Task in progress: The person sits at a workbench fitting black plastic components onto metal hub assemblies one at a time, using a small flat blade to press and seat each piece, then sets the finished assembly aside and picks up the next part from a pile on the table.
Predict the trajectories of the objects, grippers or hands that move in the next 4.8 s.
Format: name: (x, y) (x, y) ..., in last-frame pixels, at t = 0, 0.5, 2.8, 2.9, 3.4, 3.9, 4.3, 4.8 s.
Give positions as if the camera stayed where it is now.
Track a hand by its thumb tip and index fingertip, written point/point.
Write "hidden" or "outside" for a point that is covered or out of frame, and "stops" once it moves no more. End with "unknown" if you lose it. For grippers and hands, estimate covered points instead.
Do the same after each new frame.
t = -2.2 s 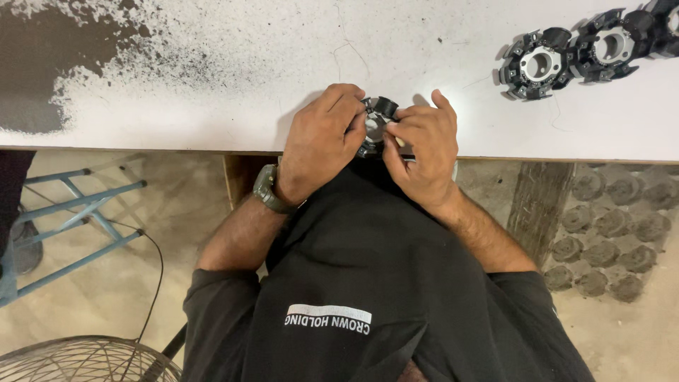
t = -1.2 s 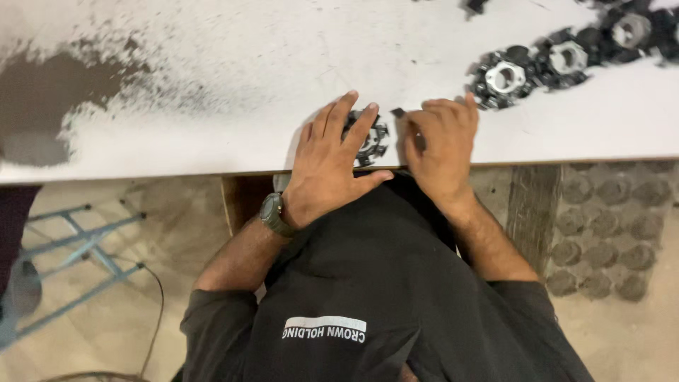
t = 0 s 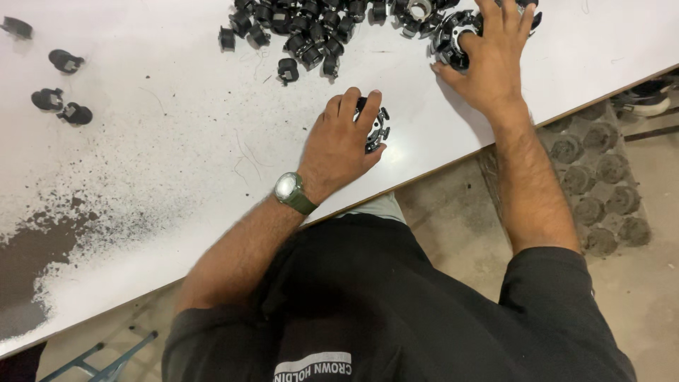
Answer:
metal hub assembly with black plastic ring: (463, 40) (421, 7) hidden hidden hidden hidden hidden hidden
small flat blade with taped grip: hidden hidden hidden hidden hidden (273, 204) (233, 246) (175, 308)
pile of black plastic bobbins: (297, 28) (297, 28) (297, 28) (297, 28) outside outside outside outside
left hand: (380, 149)/(376, 91) (378, 151)/(373, 92) (340, 174)/(338, 146) (337, 178)/(333, 153) (302, 197)/(287, 190) (267, 207)/(253, 193) (294, 202)/(288, 199) (193, 301)/(175, 306)
right hand: (430, 68)/(457, 56) (399, 34)/(424, 14) (461, 79)/(472, 54) (429, 98)/(435, 75) (243, 63)/(217, 49) (232, 57)/(206, 10) (212, 63)/(202, 8) (152, 187)/(115, 149)

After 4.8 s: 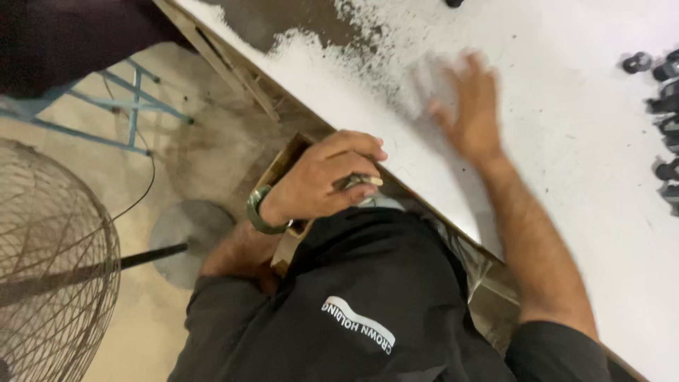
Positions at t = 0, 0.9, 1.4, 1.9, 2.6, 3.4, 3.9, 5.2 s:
small flat blade with taped grip: (364, 180) (468, 213) (480, 231) (499, 239) (511, 242) (472, 216) (469, 235) (481, 227)
black plastic bobbin: hidden hidden hidden hidden (481, 201) (495, 204) (507, 188) (507, 188)
black plastic bobbin: hidden hidden hidden hidden (459, 193) (453, 208) (445, 216) (463, 227)
left hand: (370, 191)/(368, 180) (441, 180)/(451, 170) unknown
right hand: (423, 97)/(445, 52) (501, 234)/(511, 221) (470, 228)/(486, 225) (490, 234)/(508, 232) (504, 243)/(516, 244) (441, 232)/(462, 219) (436, 251)/(461, 241) (450, 240)/(469, 235)

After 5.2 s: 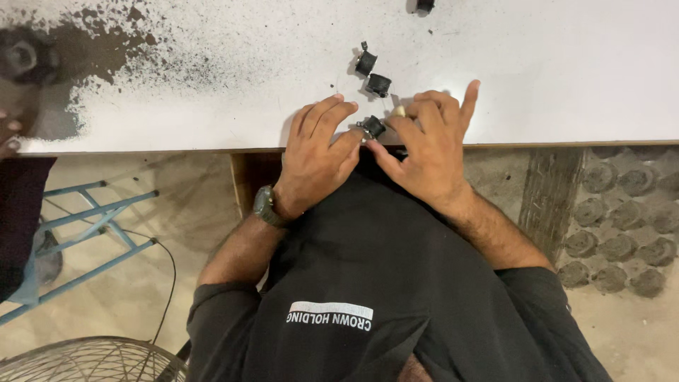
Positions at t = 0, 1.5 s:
small flat blade with taped grip: (396, 108) (379, 152)
right hand: (379, 142)/(389, 126) (385, 156)/(385, 158)

